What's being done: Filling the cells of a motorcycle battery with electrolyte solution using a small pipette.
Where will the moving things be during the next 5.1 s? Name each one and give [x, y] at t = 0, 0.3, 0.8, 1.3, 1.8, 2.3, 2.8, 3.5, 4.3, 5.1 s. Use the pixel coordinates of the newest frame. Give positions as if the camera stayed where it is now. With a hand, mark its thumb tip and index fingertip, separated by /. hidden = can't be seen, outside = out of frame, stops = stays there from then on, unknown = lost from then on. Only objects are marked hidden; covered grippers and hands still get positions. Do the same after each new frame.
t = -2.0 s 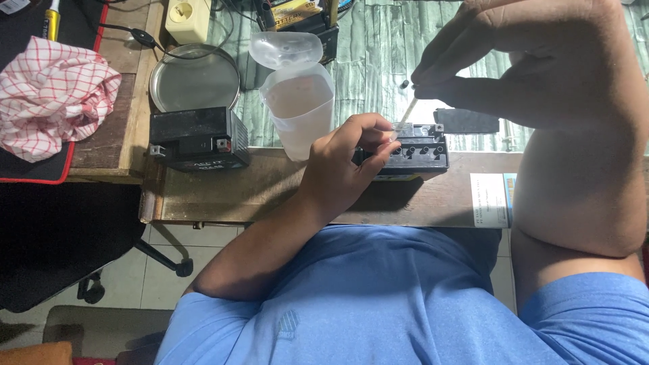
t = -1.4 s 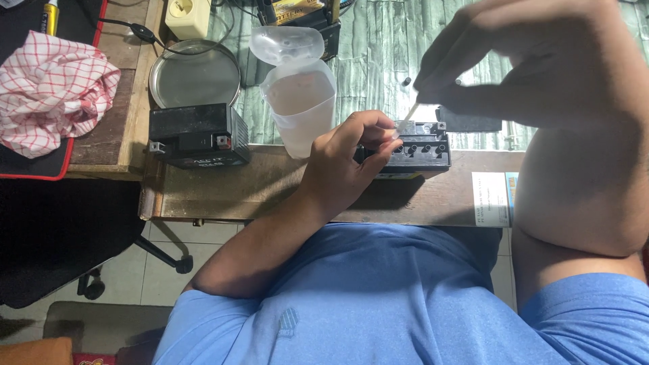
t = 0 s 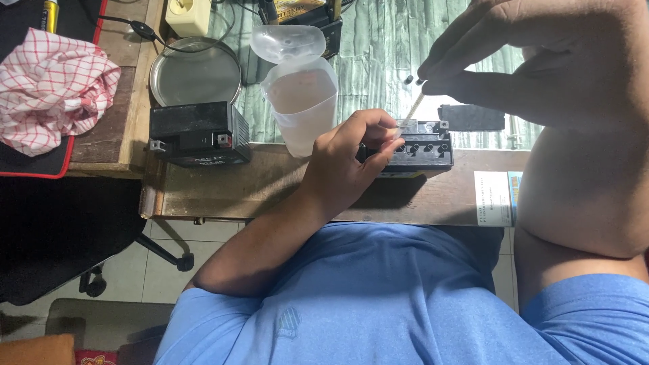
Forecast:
small clear plastic syringe: [404, 124] [403, 124] [403, 124] [404, 125] [407, 121] [407, 120] [417, 107] [334, 29] [312, 31] [310, 46]
left hand: [397, 144]/[391, 126] [397, 144]/[390, 126] [398, 144]/[391, 125] [397, 144]/[391, 126] [398, 142]/[386, 123] [394, 149]/[376, 130] [354, 178]/[344, 168] [312, 131]/[248, 82] [312, 126]/[265, 80] [315, 127]/[264, 79]
right hand: [425, 76]/[431, 81] [426, 76]/[431, 79] [429, 77]/[433, 80] [425, 83]/[425, 82] [424, 141]/[383, 67] [407, 137]/[383, 80] [414, 132]/[462, 31] [340, 6]/outside [315, 37]/outside [305, 43]/[320, 3]

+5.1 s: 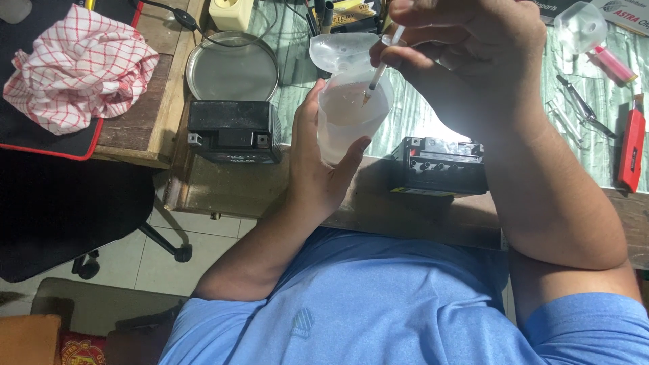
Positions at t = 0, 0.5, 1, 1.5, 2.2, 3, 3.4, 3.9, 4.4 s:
small clear plastic syringe: [384, 61] [378, 78] [392, 62] [488, 40] [461, 139] [450, 150] [451, 150] [453, 150] [471, 142]
left hand: [365, 138]/[318, 85] [366, 139]/[319, 86] [370, 141]/[314, 84] [370, 150]/[296, 88] [407, 196]/[424, 163] [443, 163]/[454, 126] [443, 160]/[458, 140] [444, 161]/[449, 146] [443, 159]/[449, 149]
right hand: [378, 57]/[405, 20] [372, 61]/[397, 35] [385, 56]/[410, 22] [497, 22]/outside [462, 135]/[471, 124] [455, 148]/[458, 145] [458, 156]/[458, 148] [466, 147]/[464, 153] [507, 91]/[518, 115]

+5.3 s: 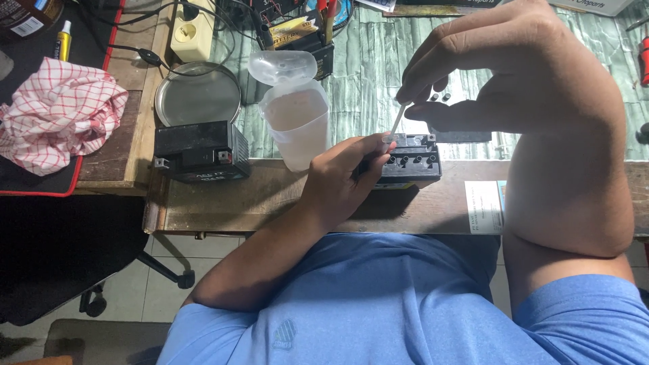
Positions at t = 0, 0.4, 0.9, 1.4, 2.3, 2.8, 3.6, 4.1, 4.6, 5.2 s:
small clear plastic syringe: [390, 136] [390, 136] [391, 137] [391, 137] [391, 136] [393, 136] [395, 131] [397, 132] [425, 101] [343, 61]
left hand: [385, 157]/[388, 140] [382, 158]/[388, 137] [382, 157]/[389, 137] [370, 161]/[386, 135] [384, 158]/[386, 133] [383, 157]/[386, 136] [378, 159]/[384, 142] [380, 170]/[374, 131] [376, 186]/[364, 143] [376, 183]/[371, 159]
right hand: [405, 109]/[409, 100] [404, 107]/[411, 106] [405, 109]/[414, 107] [406, 109]/[415, 107] [406, 108]/[416, 105] [415, 115]/[408, 83] [405, 88]/[354, 119] [403, 94]/[359, 108] [503, 15]/[408, 59] outside/[363, 8]

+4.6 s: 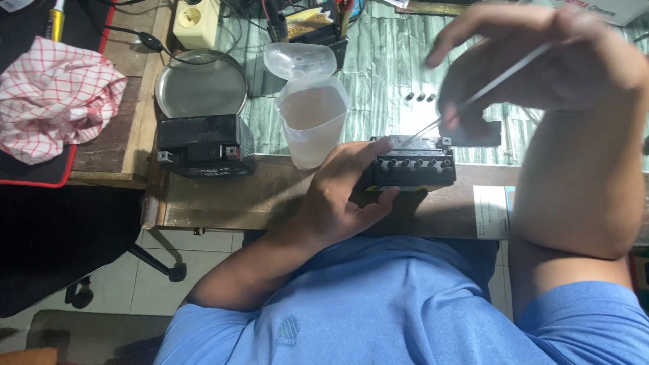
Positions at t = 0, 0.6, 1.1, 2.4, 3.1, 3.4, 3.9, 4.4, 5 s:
small clear plastic syringe: [461, 106] [378, 59] [363, 73] [348, 92] [451, 82] [429, 143] [417, 149] [413, 145] [406, 145]
left hand: [394, 189]/[385, 145] [393, 187]/[390, 162] [393, 186]/[391, 160] [393, 186]/[391, 158] [391, 187]/[385, 152] [401, 194]/[384, 140] [401, 187]/[384, 133] [398, 180]/[400, 138] [404, 153]/[409, 143]
right hand: [566, 21]/[443, 61] outside/[403, 4] [419, 26]/[379, 25] [378, 69]/[401, 49] [534, 38]/[520, 40] [487, 128]/[501, 90] [429, 139]/[437, 113] [422, 138]/[432, 115] [411, 141]/[410, 140]

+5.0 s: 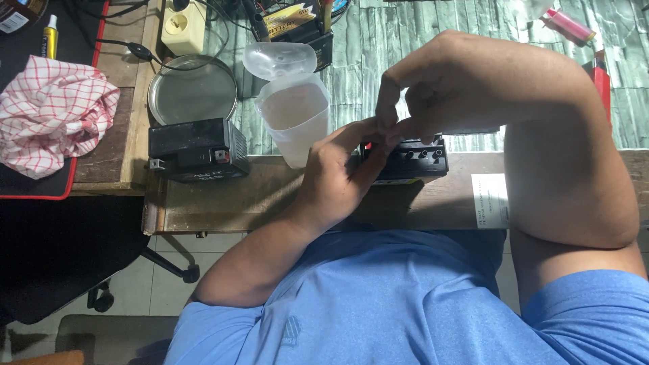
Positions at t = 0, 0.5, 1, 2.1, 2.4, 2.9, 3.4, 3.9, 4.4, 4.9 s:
small clear plastic syringe: [388, 138] [388, 137] [394, 134] stops
left hand: [387, 146]/[391, 135] [391, 146]/[397, 130] [395, 140]/[404, 127] [393, 140]/[398, 131] [393, 141]/[396, 131] [392, 142]/[396, 131] [391, 144]/[395, 135] [388, 150]/[392, 152] [392, 153]/[394, 139] [387, 157]/[375, 109]
right hand: [393, 133]/[392, 132] [391, 138]/[392, 129] [396, 139]/[398, 129] [399, 98]/[410, 93] [403, 109]/[406, 90] [396, 104]/[408, 92] [395, 117]/[407, 84] [386, 131]/[399, 86] [404, 119]/[402, 86] [410, 111]/[403, 88]

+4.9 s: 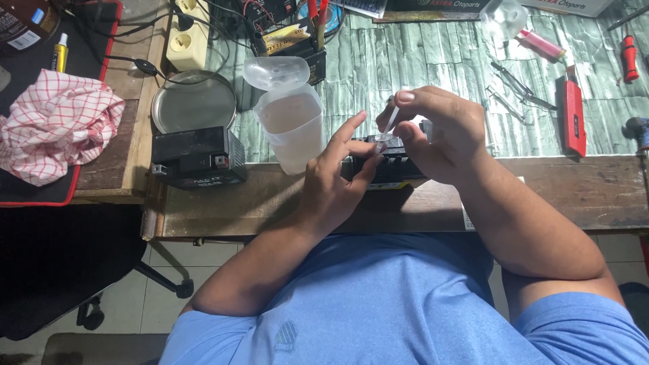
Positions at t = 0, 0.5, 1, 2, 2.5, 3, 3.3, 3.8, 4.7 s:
left hand: [378, 160]/[365, 115] [380, 159]/[378, 123] [379, 143]/[390, 123] [386, 142]/[388, 133] [384, 141]/[388, 132] [385, 140]/[388, 134] [386, 141]/[389, 134] [387, 147]/[384, 122] [382, 152]/[371, 118]
right hand: [397, 116]/[389, 94] [392, 123]/[390, 112] [396, 117]/[390, 114] [411, 102]/[407, 97] [408, 107]/[402, 95] [408, 101]/[404, 96] [407, 101]/[402, 97] [404, 102]/[403, 93] [394, 85]/[370, 117]

